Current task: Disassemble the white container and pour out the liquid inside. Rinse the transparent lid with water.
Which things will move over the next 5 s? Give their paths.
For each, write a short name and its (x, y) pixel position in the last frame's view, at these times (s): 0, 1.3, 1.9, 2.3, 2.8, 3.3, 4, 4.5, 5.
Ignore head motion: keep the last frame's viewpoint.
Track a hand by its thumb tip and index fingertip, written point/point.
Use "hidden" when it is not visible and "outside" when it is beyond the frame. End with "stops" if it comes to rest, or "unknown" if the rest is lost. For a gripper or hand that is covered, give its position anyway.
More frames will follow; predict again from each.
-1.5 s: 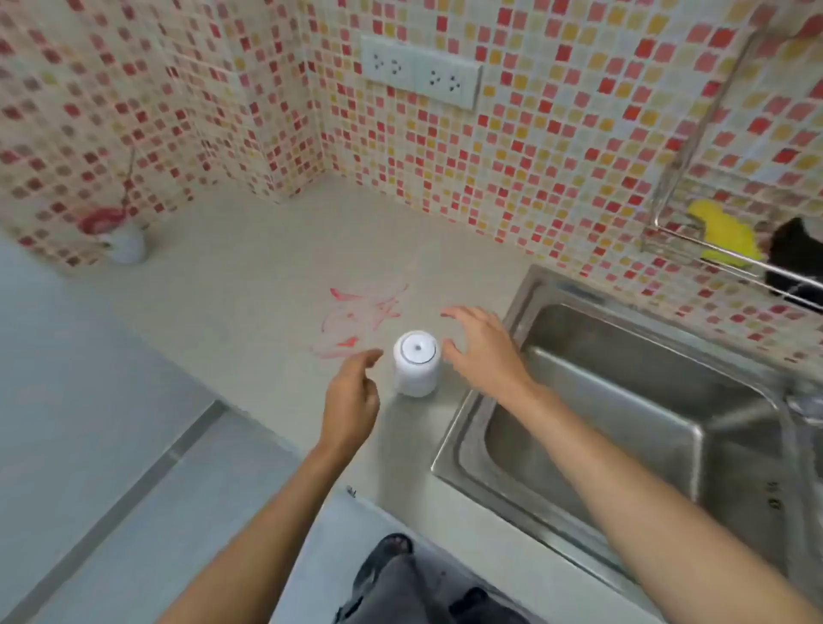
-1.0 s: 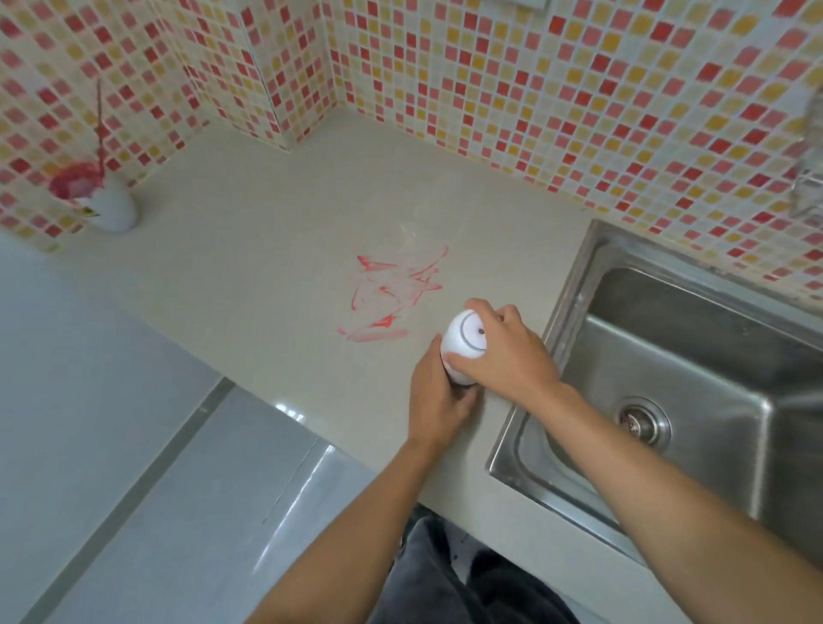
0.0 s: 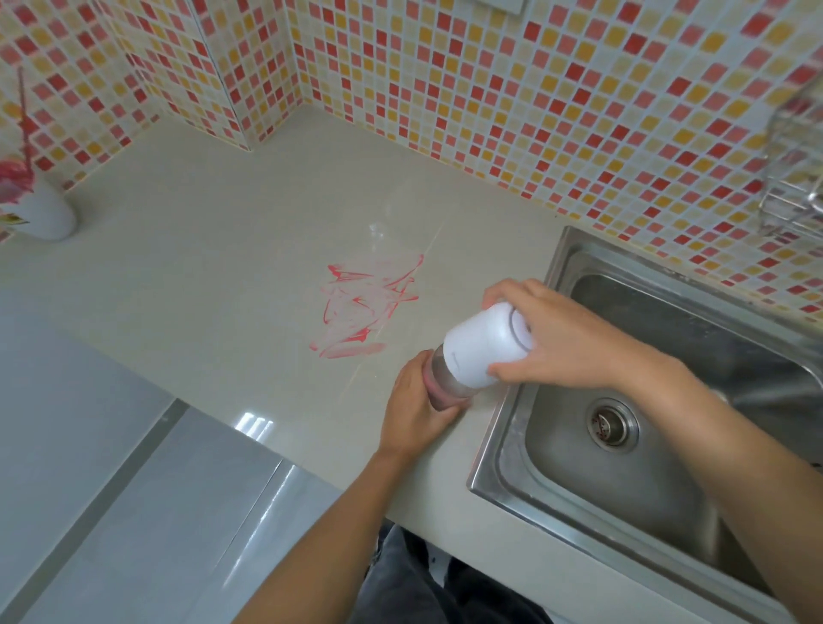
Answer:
white cylindrical container: (486, 345) (498, 330) stops
transparent cup-shaped lid: (444, 381) (454, 377) (580, 428) (630, 459) (638, 463) (762, 425) outside outside outside
left hand: (470, 399)/(442, 353) (478, 403)/(443, 357) (581, 457)/(584, 397) (600, 469)/(624, 432) (632, 460)/(647, 434) (732, 445)/(745, 392) outside outside outside
right hand: (492, 368)/(486, 309) (479, 360)/(514, 314) (618, 490)/(632, 464) (680, 528)/(710, 516) (679, 533)/(708, 520) outside outside outside outside

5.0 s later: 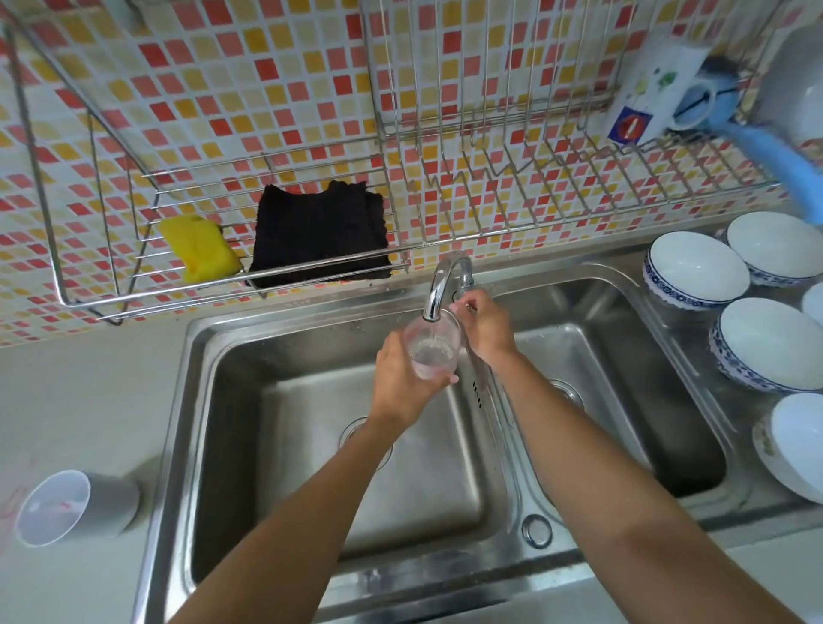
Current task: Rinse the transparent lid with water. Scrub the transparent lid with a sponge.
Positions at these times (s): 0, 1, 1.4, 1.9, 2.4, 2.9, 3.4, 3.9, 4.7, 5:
transparent cup-shaped lid: (432, 346) (425, 346) (393, 391) (365, 435) (334, 425) (267, 477) (164, 524) (115, 449) (202, 412) (253, 416)
yellow sponge: (201, 250) (201, 250) (201, 250) (201, 250) (201, 250) (201, 250) (201, 250) (171, 234) (241, 421) (289, 408)
left hand: (458, 377)/(426, 328) (455, 372)/(422, 325) (408, 418)/(381, 375) (344, 453)/(356, 410) (334, 447)/(360, 412) (286, 494)/(245, 459) (204, 541)/(138, 512) (149, 472)/(80, 426) (213, 449)/(187, 376) (249, 449)/(238, 389)
right hand: (456, 303)/(462, 307) (478, 402)/(488, 372) (483, 412)/(484, 377) (475, 407)/(483, 377) (477, 407)/(485, 376) (436, 452)/(443, 411) (267, 454)/(253, 419) (160, 255)/(162, 219) (240, 442)/(210, 432) (295, 426)/(268, 427)

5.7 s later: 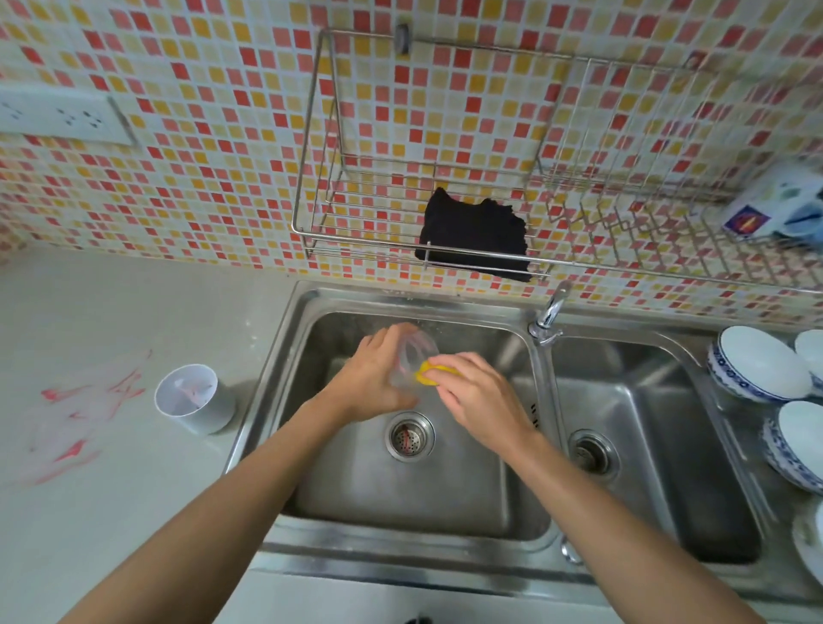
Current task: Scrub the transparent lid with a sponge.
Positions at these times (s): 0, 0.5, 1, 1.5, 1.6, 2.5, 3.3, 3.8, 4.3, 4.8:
transparent cup-shaped lid: (413, 359) (409, 366) (418, 371) (414, 375) (415, 370) (422, 369) (419, 375) (415, 373) (417, 357) (414, 365)
yellow sponge: (435, 373) (433, 363) (433, 368) (430, 393) (428, 386) (432, 365) (424, 391) (427, 393) (430, 387) (432, 406)
left hand: (416, 399)/(417, 336) (417, 397)/(422, 338) (417, 401)/(428, 344) (418, 417)/(424, 351) (428, 418)/(418, 339) (419, 404)/(435, 349) (415, 406)/(431, 351) (414, 406)/(430, 346) (424, 398)/(414, 335) (412, 399)/(423, 343)
right hand: (442, 385)/(425, 375) (443, 378)/(428, 370) (447, 387)/(433, 376) (439, 410)/(428, 398) (437, 403)/(423, 393) (441, 392)/(431, 387) (458, 413)/(423, 398) (445, 411)/(425, 403) (436, 391)/(414, 380) (433, 391)/(406, 387)

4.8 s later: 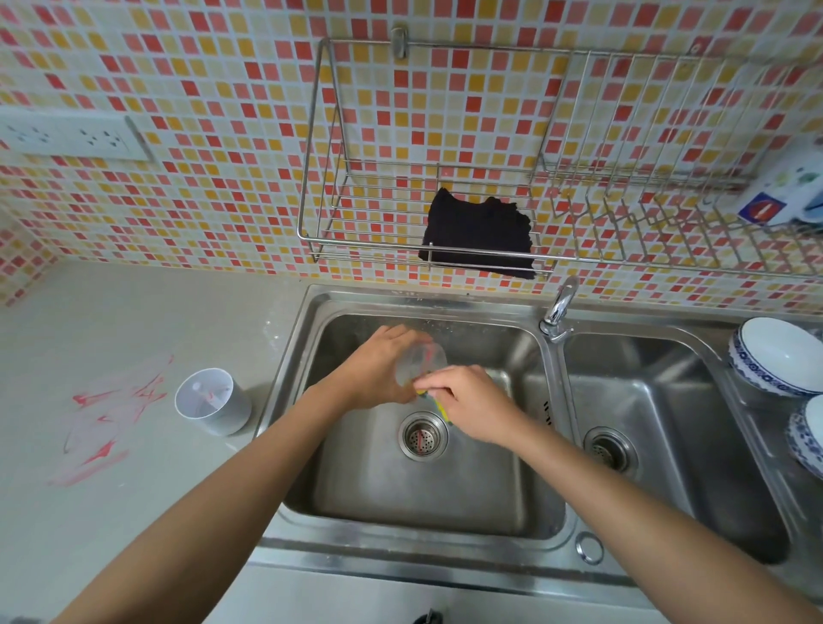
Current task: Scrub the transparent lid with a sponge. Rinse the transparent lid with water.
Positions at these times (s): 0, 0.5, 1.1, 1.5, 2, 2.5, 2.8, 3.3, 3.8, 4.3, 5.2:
transparent cup-shaped lid: (420, 364) (427, 378) (419, 376) (424, 363) (425, 359) (417, 379) (420, 383) (418, 369) (395, 366) (360, 383) (318, 348)
yellow sponge: (440, 404) (432, 390) (438, 404) (436, 373) (436, 349) (427, 383) (428, 385) (427, 382) (412, 382) (374, 400) (372, 211)
left hand: (419, 397)/(429, 342) (428, 408)/(445, 355) (413, 405)/(432, 350) (428, 399)/(435, 331) (426, 397)/(423, 337) (418, 414)/(434, 354) (419, 417)/(439, 358) (430, 414)/(422, 341) (399, 401)/(406, 340) (360, 420)/(375, 358) (319, 386)/(327, 313)
right hand: (440, 390)/(414, 386) (453, 393)/(427, 397) (453, 400)/(427, 398) (451, 392)/(435, 383) (459, 373)/(435, 364) (451, 400)/(428, 403) (452, 405)/(430, 407) (447, 399)/(426, 388) (438, 397)/(408, 383) (395, 409)/(367, 399) (374, 205)/(381, 185)

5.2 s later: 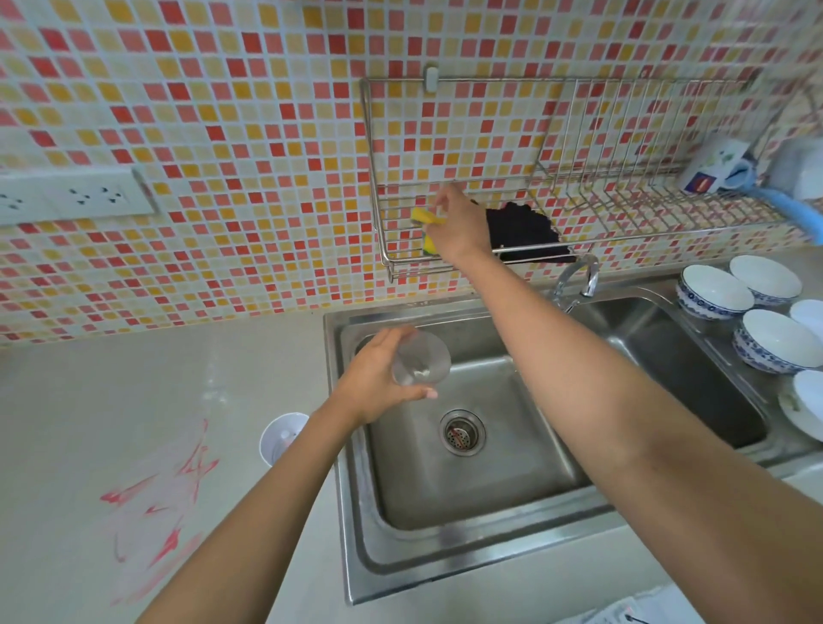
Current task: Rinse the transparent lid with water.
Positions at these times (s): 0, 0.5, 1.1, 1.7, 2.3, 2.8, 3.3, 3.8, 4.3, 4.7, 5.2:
transparent cup-shaped lid: (420, 360) (415, 366) (535, 342) (571, 327) (568, 341) (563, 345) (568, 344) (557, 340) (551, 339) (510, 394) (471, 415)
left hand: (439, 393)/(415, 327) (444, 394)/(414, 338) (561, 361)/(536, 319) (604, 343)/(572, 310) (605, 350)/(568, 323) (596, 357)/(563, 326) (601, 357)/(569, 325) (591, 353)/(558, 319) (586, 349)/(548, 322) (548, 405)/(507, 378) (489, 480)/(482, 433)
right hand: (433, 223)/(435, 204) (450, 237)/(446, 226) (588, 323)/(597, 302) (559, 325)/(547, 308) (559, 336)/(544, 309) (565, 336)/(547, 309) (561, 337)/(546, 312) (573, 301)/(566, 305) (581, 304)/(570, 306) (568, 413)/(556, 407) (541, 467)/(536, 445)

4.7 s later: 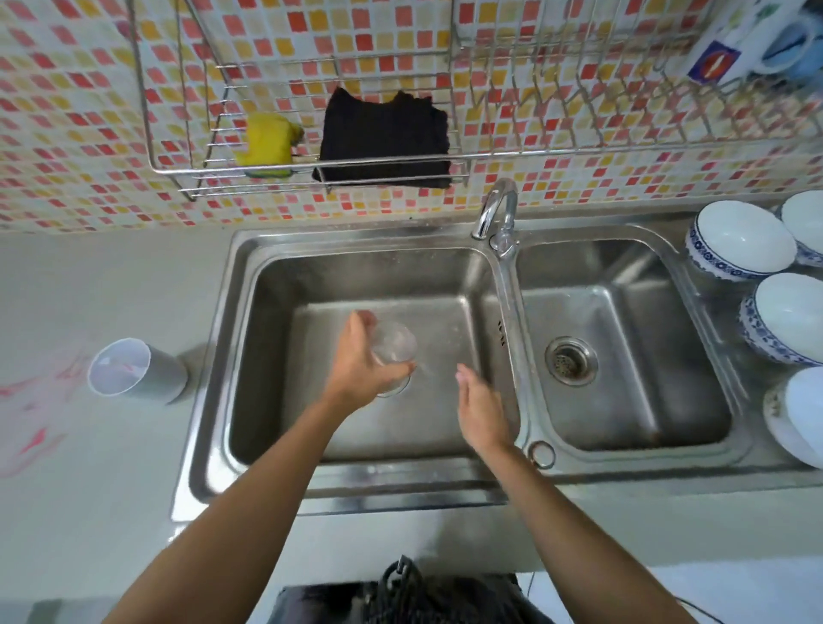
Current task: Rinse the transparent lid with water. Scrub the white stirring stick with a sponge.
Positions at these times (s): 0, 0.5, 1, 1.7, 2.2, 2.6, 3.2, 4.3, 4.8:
transparent cup-shaped lid: (391, 346) (350, 362) (314, 377) (151, 414) (74, 450) (59, 451) stops
yellow sponge: (269, 144) (269, 144) (269, 144) (269, 144) (269, 144) (269, 144) (269, 144) (250, 120) (216, 89)
white stirring stick: (122, 367) (122, 367) (122, 367) (122, 367) (122, 367) (122, 367) (118, 375) (190, 284) (228, 259)
left hand: (416, 367)/(380, 329) (354, 432)/(358, 384) (335, 409)/(358, 395) (187, 423)/(115, 400) (93, 462)/(38, 441) (57, 450)/(13, 421) (95, 363)/(113, 357) (151, 256)/(162, 264) (189, 264)/(196, 264)
right hand: (462, 376)/(458, 365) (421, 427)/(432, 402) (420, 427)/(432, 402) (271, 395)/(284, 345) (108, 407)/(135, 332) (103, 410)/(122, 356) (107, 411)/(133, 345) (208, 115)/(208, 102) (186, 82)/(170, 41)

